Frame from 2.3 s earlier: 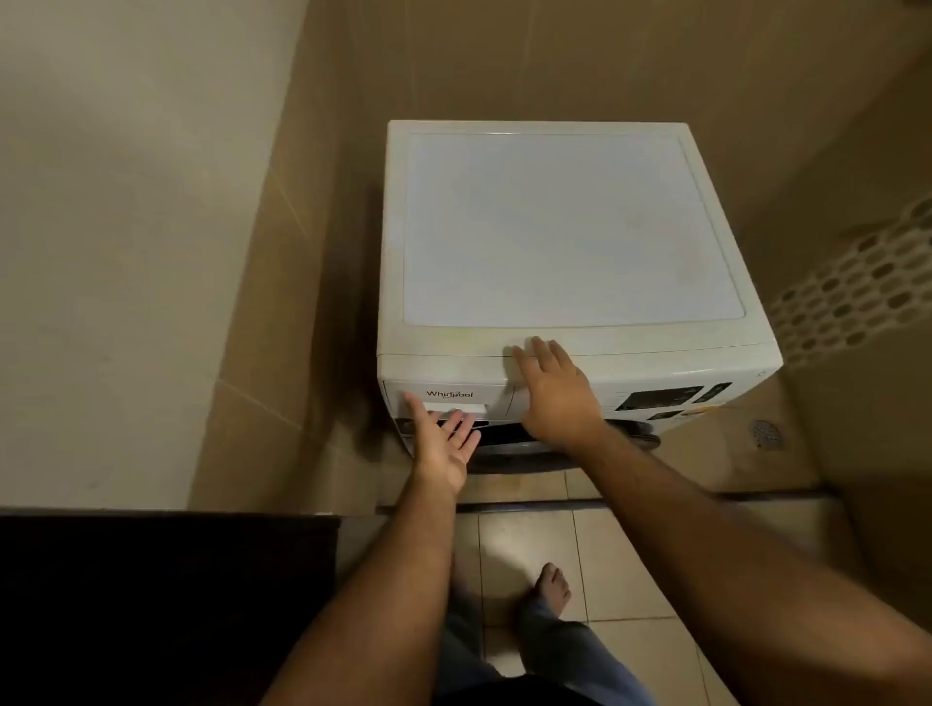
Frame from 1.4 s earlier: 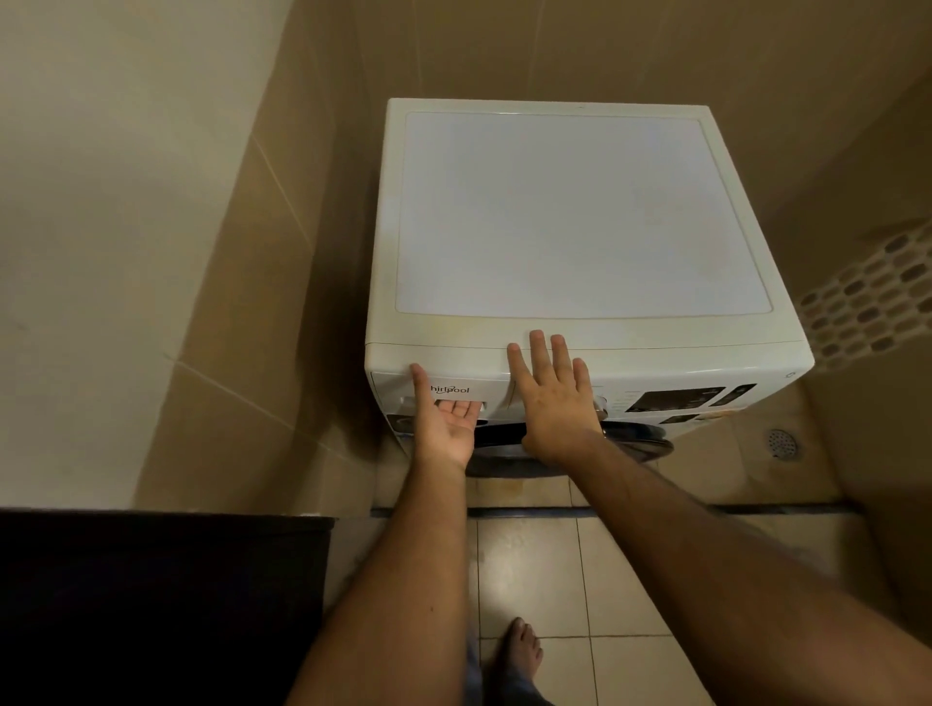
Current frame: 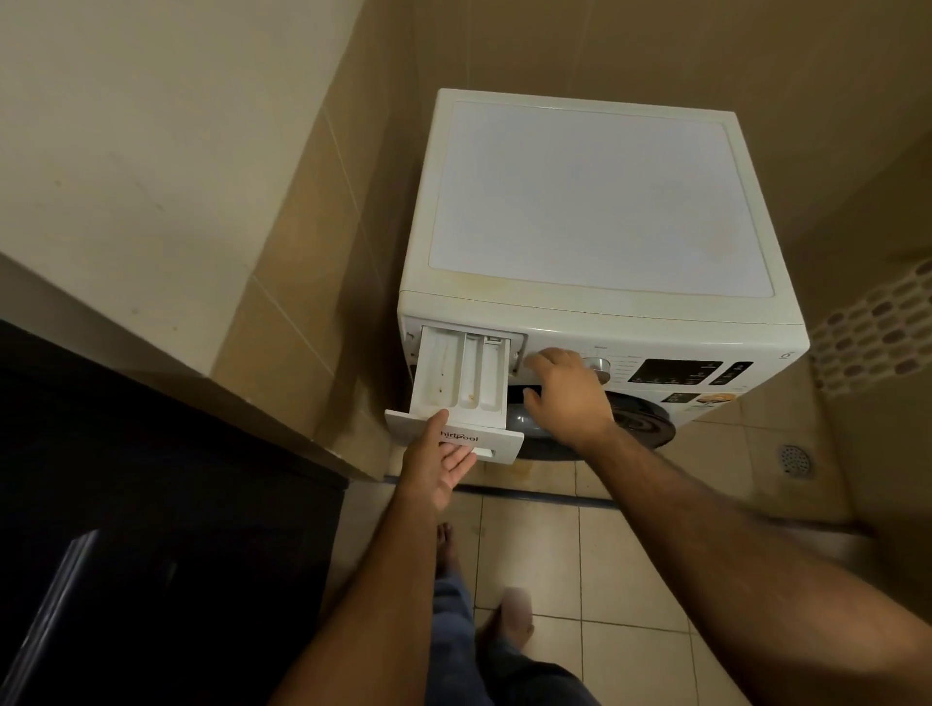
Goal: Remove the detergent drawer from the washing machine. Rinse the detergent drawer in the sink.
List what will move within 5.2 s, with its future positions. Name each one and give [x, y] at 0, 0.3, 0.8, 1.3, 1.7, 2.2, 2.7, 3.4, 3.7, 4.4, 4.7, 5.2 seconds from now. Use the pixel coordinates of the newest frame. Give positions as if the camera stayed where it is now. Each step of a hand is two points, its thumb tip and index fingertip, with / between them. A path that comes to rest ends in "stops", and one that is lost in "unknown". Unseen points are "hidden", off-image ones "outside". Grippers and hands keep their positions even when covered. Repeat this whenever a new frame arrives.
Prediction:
white detergent drawer: [460, 390] [461, 388] [460, 387] [460, 398] [462, 417] [469, 428] [611, 335] [918, 371] outside outside outside outside
left hand: [455, 418]/[453, 428] [429, 404]/[436, 429] [436, 410]/[437, 430] [441, 436]/[440, 452] [442, 477]/[441, 487] [385, 487]/[373, 501] [544, 346]/[554, 318] [844, 320]/[868, 302] outside outside outside outside
right hand: [531, 387]/[527, 357] [500, 383]/[501, 350] [491, 384]/[493, 341] [497, 405]/[495, 347] [506, 437]/[502, 428] [521, 456]/[511, 437] [668, 372]/[670, 336] outside outside outside outside outside

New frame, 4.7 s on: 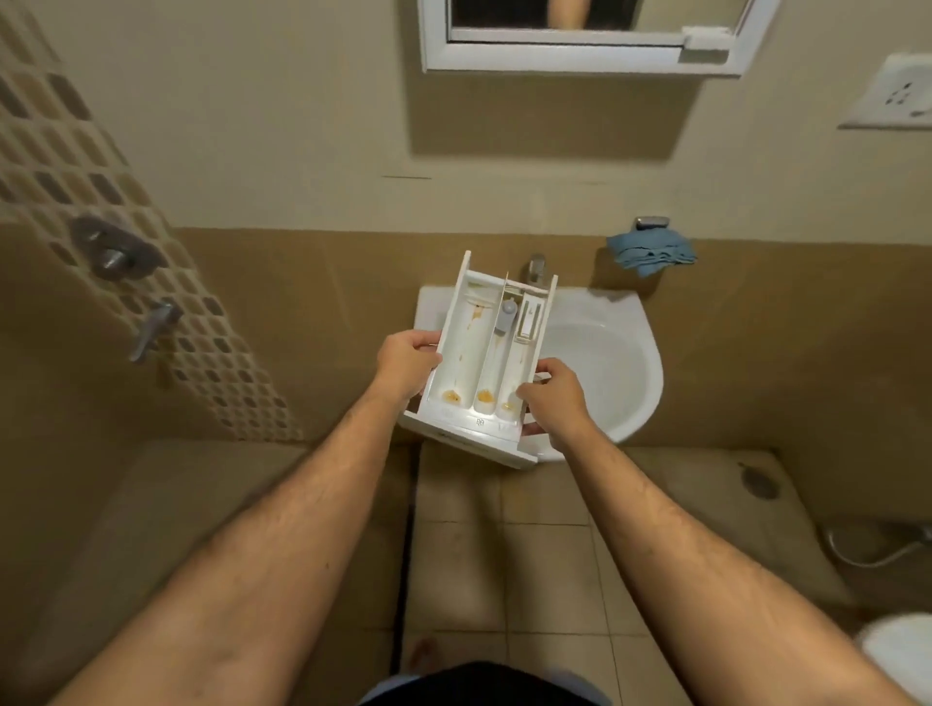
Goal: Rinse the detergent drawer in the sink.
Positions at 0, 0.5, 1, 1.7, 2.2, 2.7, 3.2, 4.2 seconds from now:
white detergent drawer: [485, 360] [542, 343] [548, 342] [522, 354] [526, 359] [524, 346] [525, 345] [513, 347]
left hand: [434, 356]/[443, 337] [507, 315]/[525, 312] [511, 319]/[522, 316] [492, 330]/[489, 336] [500, 332]/[500, 331] [490, 311]/[492, 314] [479, 370]/[478, 365] [462, 349]/[458, 349]
right hand: [520, 389]/[522, 368] [557, 379]/[565, 373] [570, 365]/[573, 361] [558, 360]/[556, 357] [561, 366]/[559, 370] [553, 364]/[559, 356] [549, 358]/[553, 363] [565, 322]/[568, 325]

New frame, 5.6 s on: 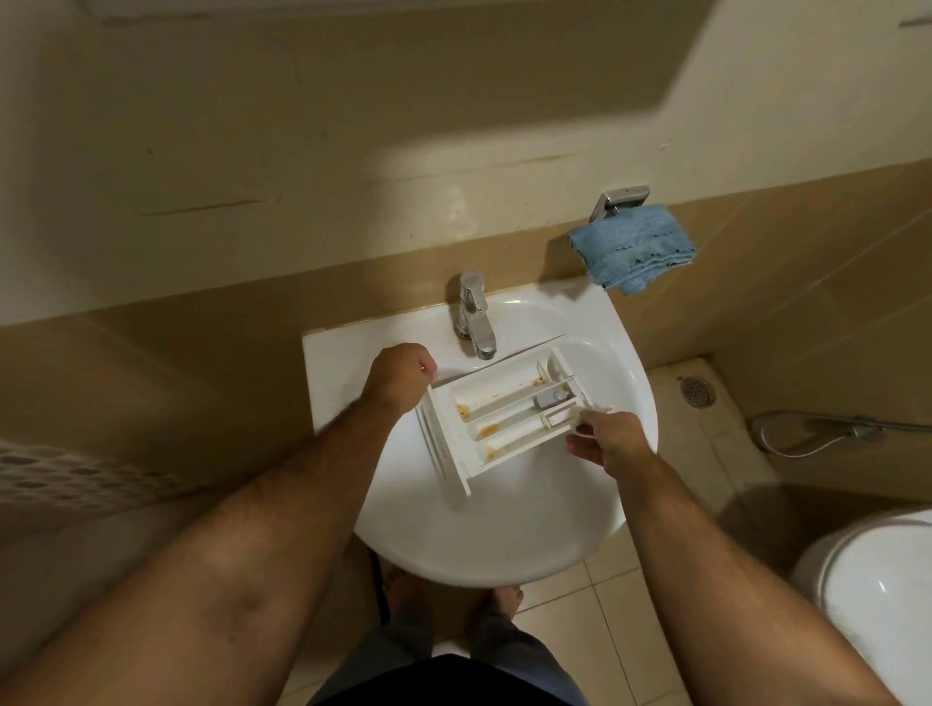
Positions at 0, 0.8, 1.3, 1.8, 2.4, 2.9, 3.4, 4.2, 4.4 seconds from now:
white detergent drawer: [504, 410] [498, 413] [503, 412] [504, 412] [508, 415] [508, 416] [501, 413] [472, 421] [472, 419]
left hand: [426, 370]/[433, 375] [442, 387]/[435, 370] [449, 401]/[436, 367] [447, 401]/[432, 365] [438, 400]/[427, 362] [439, 404]/[430, 365] [432, 409]/[422, 373] [404, 412]/[393, 382] [406, 412]/[392, 377]
right hand: [574, 418]/[579, 420] [466, 295]/[476, 291] [479, 300]/[471, 290] [498, 286]/[486, 296] [480, 385]/[460, 370] [490, 377]/[475, 367] [476, 393]/[485, 357] [485, 380]/[515, 342] [486, 382]/[503, 338]

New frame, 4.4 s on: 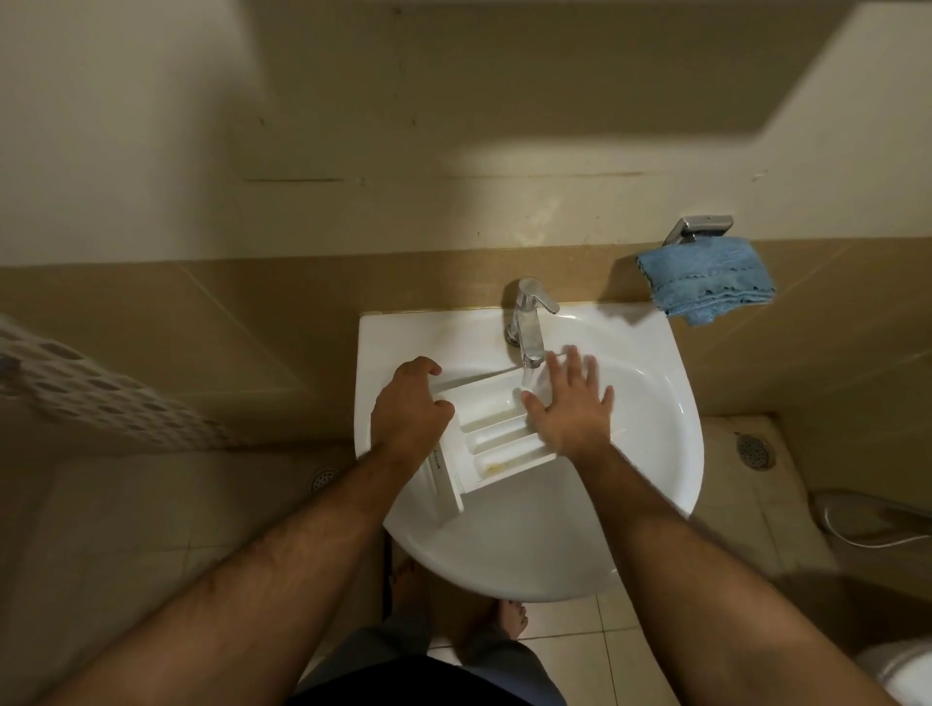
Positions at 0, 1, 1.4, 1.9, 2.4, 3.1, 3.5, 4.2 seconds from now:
white detergent drawer: [507, 424] [505, 432] [498, 441] [503, 430] [458, 432] [525, 412] [541, 406] [544, 404]
left hand: [443, 403]/[436, 367] [477, 384]/[493, 366] [455, 397]/[480, 378] [458, 383]/[477, 366] [422, 373]/[445, 364] [483, 396]/[486, 381] [492, 389]/[501, 372] [489, 368]/[510, 366]
right hand: [527, 390]/[552, 351] [529, 389]/[551, 352] [526, 397]/[558, 365] [556, 378]/[556, 379] [517, 384]/[520, 398] [582, 352]/[576, 342] [536, 397]/[545, 388] [491, 421]/[503, 416]

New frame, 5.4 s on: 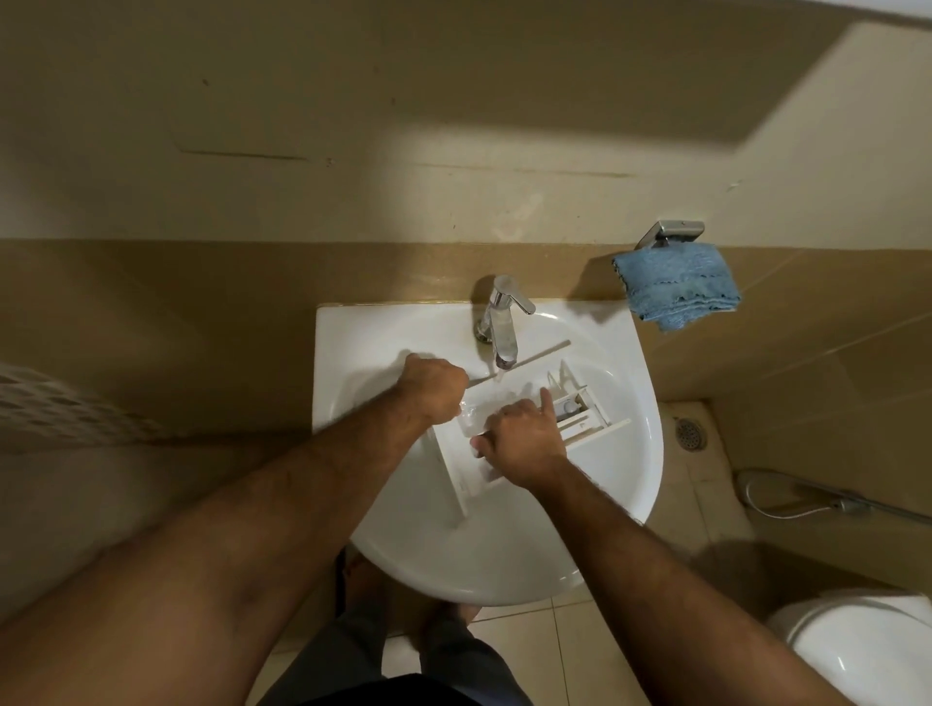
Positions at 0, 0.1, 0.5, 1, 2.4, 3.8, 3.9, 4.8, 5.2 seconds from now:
white detergent drawer: [515, 422] [509, 432] [493, 429] [492, 425] [503, 432] [499, 418] [499, 417] [501, 422] [503, 424]
left hand: [461, 403]/[456, 389] [457, 401]/[449, 389] [445, 394]/[434, 391] [447, 389]/[436, 383] [453, 379]/[449, 360] [449, 362]/[435, 344] stops
right hand: [472, 436]/[495, 433] [473, 438]/[490, 447] [483, 426]/[508, 416] [491, 416]/[511, 402] [509, 411]/[515, 400] [493, 432]/[495, 414] [489, 418]/[492, 398] [498, 429]/[492, 401] [510, 441]/[505, 425]

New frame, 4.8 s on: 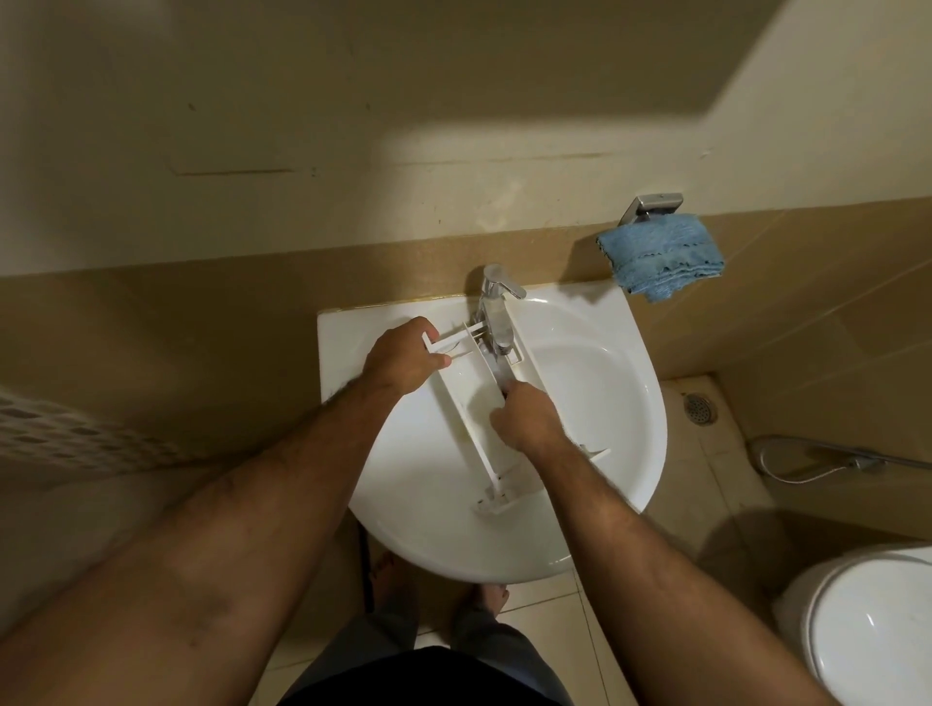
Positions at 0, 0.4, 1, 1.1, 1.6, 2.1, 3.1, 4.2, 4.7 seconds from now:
white detergent drawer: [504, 406] [506, 408] [529, 419] [528, 416] [505, 405] [497, 393] [490, 402] [483, 406] [498, 403]
left hand: [450, 357]/[434, 340] [450, 357]/[433, 342] [463, 419]/[448, 396] [465, 402]/[451, 376] [459, 374]/[449, 351] [444, 361]/[431, 337] [430, 371]/[418, 360] [439, 378]/[432, 353] [514, 412]/[505, 353]
right hand: [501, 413]/[494, 387] [515, 424]/[509, 409] [554, 407]/[544, 404] [552, 405]/[542, 404] [537, 414]/[511, 390] [498, 400]/[512, 395] [486, 405]/[481, 377] [567, 409]/[562, 397] [580, 398]/[573, 389]

